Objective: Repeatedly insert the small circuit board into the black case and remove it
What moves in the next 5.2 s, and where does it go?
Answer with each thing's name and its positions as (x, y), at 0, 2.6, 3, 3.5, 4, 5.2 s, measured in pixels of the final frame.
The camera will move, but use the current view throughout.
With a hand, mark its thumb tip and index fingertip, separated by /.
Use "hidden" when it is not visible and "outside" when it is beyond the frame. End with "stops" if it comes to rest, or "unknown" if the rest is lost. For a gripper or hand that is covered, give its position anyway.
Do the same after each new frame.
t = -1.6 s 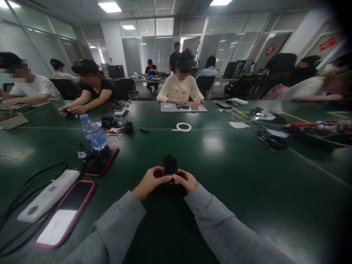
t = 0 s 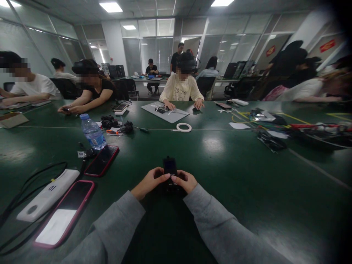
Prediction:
black plastic case: (170, 169) (168, 170) (171, 166) (164, 168) stops
left hand: (169, 175)/(169, 172) (166, 177)/(169, 169) (162, 170)/(164, 163) (153, 159)/(170, 162) (155, 159)/(169, 163) (156, 160)/(172, 164)
right hand: (171, 177)/(172, 175) (169, 180)/(172, 177) (170, 173)/(174, 170) (170, 170)/(168, 166) (171, 173)/(174, 165) (159, 184)/(169, 165)

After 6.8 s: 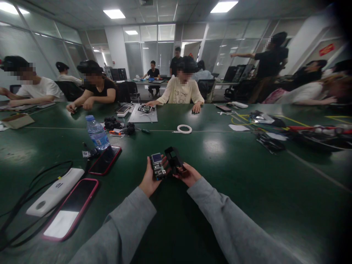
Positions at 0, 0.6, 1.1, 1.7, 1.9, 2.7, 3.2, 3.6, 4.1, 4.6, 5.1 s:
small green circuit board with screen: (158, 166) (157, 167) (154, 168) (157, 167) (159, 165) (158, 169) (162, 168) (163, 168) (162, 168) (168, 166) (168, 165)
left hand: (150, 157)/(162, 156) (153, 157)/(162, 158) (156, 162)/(161, 158) (153, 158)/(162, 158) (153, 157)/(161, 159) (153, 157)/(164, 158) (158, 159)/(166, 160) (155, 157)/(167, 160) (158, 157)/(165, 157) (162, 160)/(169, 159) (167, 165)/(166, 158)

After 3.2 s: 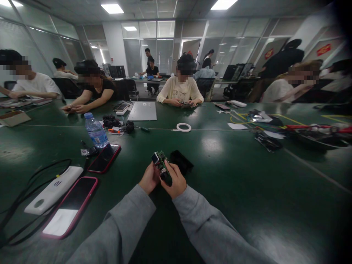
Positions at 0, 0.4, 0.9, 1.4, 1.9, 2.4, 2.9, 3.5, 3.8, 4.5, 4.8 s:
small green circuit board with screen: (162, 166) (162, 166) (162, 166) (168, 164) (168, 163) (169, 163) (168, 164) stops
left hand: (157, 157)/(165, 158) (154, 156)/(167, 158) (157, 155)/(165, 155) (162, 158)/(168, 157) (167, 163)/(166, 156) (165, 162)/(164, 156) (164, 161)/(164, 158) (165, 161)/(162, 152) (166, 164)/(163, 153) stops
right hand: (163, 177)/(165, 160) (169, 176)/(164, 162) (162, 177)/(166, 162) (172, 167)/(169, 163) (174, 165)/(167, 166) (174, 163)/(168, 168) stops

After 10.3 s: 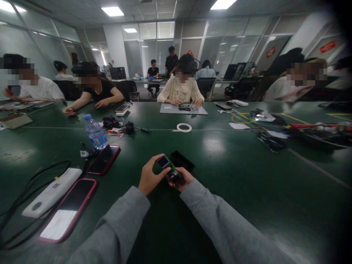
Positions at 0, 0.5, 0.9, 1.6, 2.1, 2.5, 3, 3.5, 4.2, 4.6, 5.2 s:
small green circuit board with screen: (169, 169) (169, 168) (169, 168) (169, 168) (168, 168) (167, 168) (168, 167) (166, 167) (160, 168) (158, 169) (156, 167)
left hand: (168, 169)/(164, 155) (168, 169)/(164, 156) (169, 169)/(164, 156) (164, 166)/(163, 155) (162, 165)/(163, 155) (163, 166)/(162, 155) (162, 166)/(162, 155) (160, 162)/(159, 153) (157, 160)/(159, 156) (151, 157)/(162, 159) (150, 155)/(160, 155)
right hand: (173, 167)/(168, 172) (173, 167)/(169, 173) (173, 167)/(168, 172) (174, 167)/(168, 172) (173, 167)/(168, 172) (173, 167)/(168, 172) (172, 167)/(167, 171) (171, 168)/(168, 166) (163, 178)/(165, 162) (162, 179)/(164, 162) (161, 183)/(156, 171)

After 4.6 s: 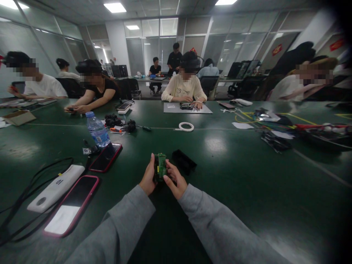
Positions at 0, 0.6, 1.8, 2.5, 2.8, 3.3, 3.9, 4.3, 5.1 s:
right hand: (165, 178)/(167, 161) (163, 182)/(159, 169) (164, 182)/(162, 166) (165, 177)/(166, 164) (167, 174)/(169, 163) (169, 175)/(173, 161) (169, 176)/(171, 164) (168, 176)/(170, 164) (166, 178)/(169, 168)

